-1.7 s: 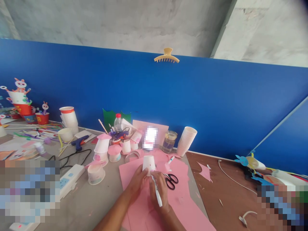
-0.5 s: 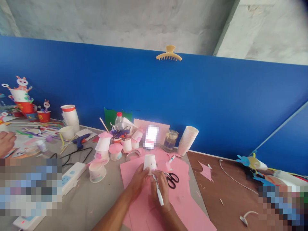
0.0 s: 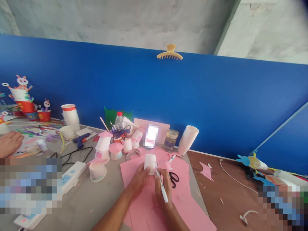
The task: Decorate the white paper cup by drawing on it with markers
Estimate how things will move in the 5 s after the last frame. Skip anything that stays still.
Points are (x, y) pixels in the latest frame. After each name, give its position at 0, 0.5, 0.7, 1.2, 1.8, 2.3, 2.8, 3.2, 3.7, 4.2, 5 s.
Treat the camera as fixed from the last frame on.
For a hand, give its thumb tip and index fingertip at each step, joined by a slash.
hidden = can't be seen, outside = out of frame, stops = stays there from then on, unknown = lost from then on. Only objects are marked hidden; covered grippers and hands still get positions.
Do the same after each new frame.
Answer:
white marker pen: (162, 186) (162, 187) (161, 186) (162, 188) (161, 187) (162, 187) (161, 187) (161, 187) (161, 187) (162, 188) (166, 178)
left hand: (151, 167)/(154, 165) (151, 167)/(154, 165) (151, 167)/(154, 165) (150, 167)/(154, 166) (150, 167)/(153, 166) (150, 167)/(153, 166) (150, 167)/(153, 166) (150, 167)/(153, 166) (150, 167)/(154, 165) (150, 167)/(153, 166) (145, 163)/(151, 165)
right hand: (157, 175)/(156, 171) (157, 175)/(155, 171) (156, 176)/(155, 171) (157, 176)/(155, 171) (157, 176)/(154, 171) (156, 176)/(154, 171) (157, 176)/(154, 171) (156, 176)/(154, 171) (156, 176)/(154, 171) (156, 177)/(155, 172) (162, 171)/(163, 164)

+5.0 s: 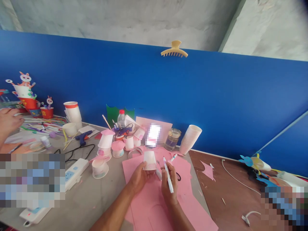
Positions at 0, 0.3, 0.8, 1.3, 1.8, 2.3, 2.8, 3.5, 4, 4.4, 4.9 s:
white paper cup: (150, 160) (149, 159) (144, 156) (145, 156) (145, 156) (145, 156) (146, 156) (152, 163) (154, 164) stops
white marker pen: (168, 176) (173, 173) (168, 169) (161, 172) (173, 168) (172, 169) (175, 168) (175, 166) (174, 170) (174, 172) (161, 181)
left hand: (147, 161)/(153, 163) (145, 159)/(151, 161) (140, 157)/(147, 159) (141, 156)/(148, 159) (141, 157)/(147, 157) (142, 157)/(147, 158) (143, 158)/(147, 158) (154, 170)/(150, 159) (150, 173)/(150, 162) (150, 167)/(150, 165) (154, 167)/(155, 167)
right hand: (165, 170)/(166, 163) (168, 168)/(171, 161) (163, 169)/(166, 160) (158, 172)/(158, 162) (171, 173)/(172, 160) (167, 167)/(170, 159) (174, 172)/(172, 160) (171, 167)/(172, 160) (168, 168)/(170, 161) (166, 169)/(169, 164) (156, 179)/(156, 170)

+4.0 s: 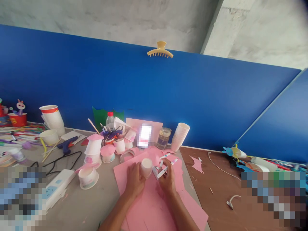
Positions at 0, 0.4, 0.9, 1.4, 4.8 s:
white marker pen: (166, 169) (166, 172) (154, 184) (149, 198) (154, 190)
small white marker cap: hidden hidden (145, 170) (137, 166) hidden
left hand: (143, 176)/(143, 165) (142, 169)/(143, 167) (146, 169)/(148, 169) (137, 162)/(138, 161) (128, 163)/(131, 162)
right hand: (161, 167)/(162, 160) (159, 169)/(161, 164) (149, 181)/(149, 172) (143, 194)/(137, 182) (148, 177)/(145, 174)

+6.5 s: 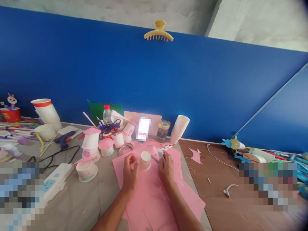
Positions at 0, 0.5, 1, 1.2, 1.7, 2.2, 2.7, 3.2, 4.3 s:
glue stick: (161, 156) (148, 172) (146, 165) (147, 164) (159, 157) (163, 154) (158, 157) (160, 156) hidden
left hand: (138, 159)/(135, 156) (144, 166)/(146, 163) (141, 161)/(142, 161) (142, 160)/(143, 162) (134, 157)/(136, 157) (133, 155)/(133, 155) (135, 159)/(136, 156) (136, 160)/(137, 157) (143, 166)/(140, 155)
right hand: (162, 158)/(160, 152) (155, 166)/(151, 160) (150, 165)/(148, 164) (151, 164)/(149, 162) (165, 155)/(161, 156) (166, 155)/(165, 155) (159, 161)/(158, 156) (160, 160)/(160, 154) (159, 161)/(156, 157)

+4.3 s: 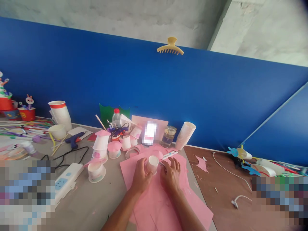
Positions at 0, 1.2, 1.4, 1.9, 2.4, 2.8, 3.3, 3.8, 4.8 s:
pink paper cone: (158, 154) (158, 154) (158, 154) (158, 154) (158, 154) (155, 150) (155, 150) (154, 152) (149, 160)
right hand: (166, 166)/(162, 162) (158, 165)/(153, 159) (159, 164)/(154, 158) (159, 163)/(155, 159) (160, 155)/(157, 148) (157, 152)/(154, 149) (160, 152)/(157, 145) unknown

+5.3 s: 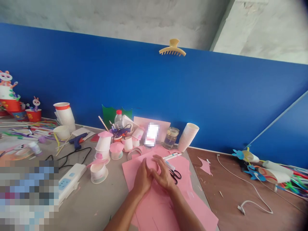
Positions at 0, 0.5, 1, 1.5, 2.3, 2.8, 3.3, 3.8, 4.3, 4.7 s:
glue stick: (170, 166) (170, 166) (170, 166) (170, 166) (168, 161) (167, 157) (166, 155) (163, 158) stops
pink paper cone: (152, 164) (152, 160) (157, 157) (157, 159) (152, 156) (153, 157) (152, 156) (149, 153) (148, 152) (148, 155)
left hand: (152, 170)/(148, 158) (152, 168)/(144, 154) (156, 171)/(147, 155) (156, 170)/(152, 159) (152, 166)/(143, 155) (154, 168)/(145, 155) (154, 168)/(145, 154) (150, 165)/(143, 154) (147, 160)/(148, 157) (147, 161)/(148, 161)
right hand: (153, 169)/(152, 159) (151, 168)/(154, 155) (158, 161)/(156, 153) (158, 161)/(154, 158) (166, 162)/(166, 162) (167, 158)/(165, 153) (165, 159)/(167, 151) (162, 160)/(160, 153) (160, 159)/(163, 151) (159, 160)/(161, 151)

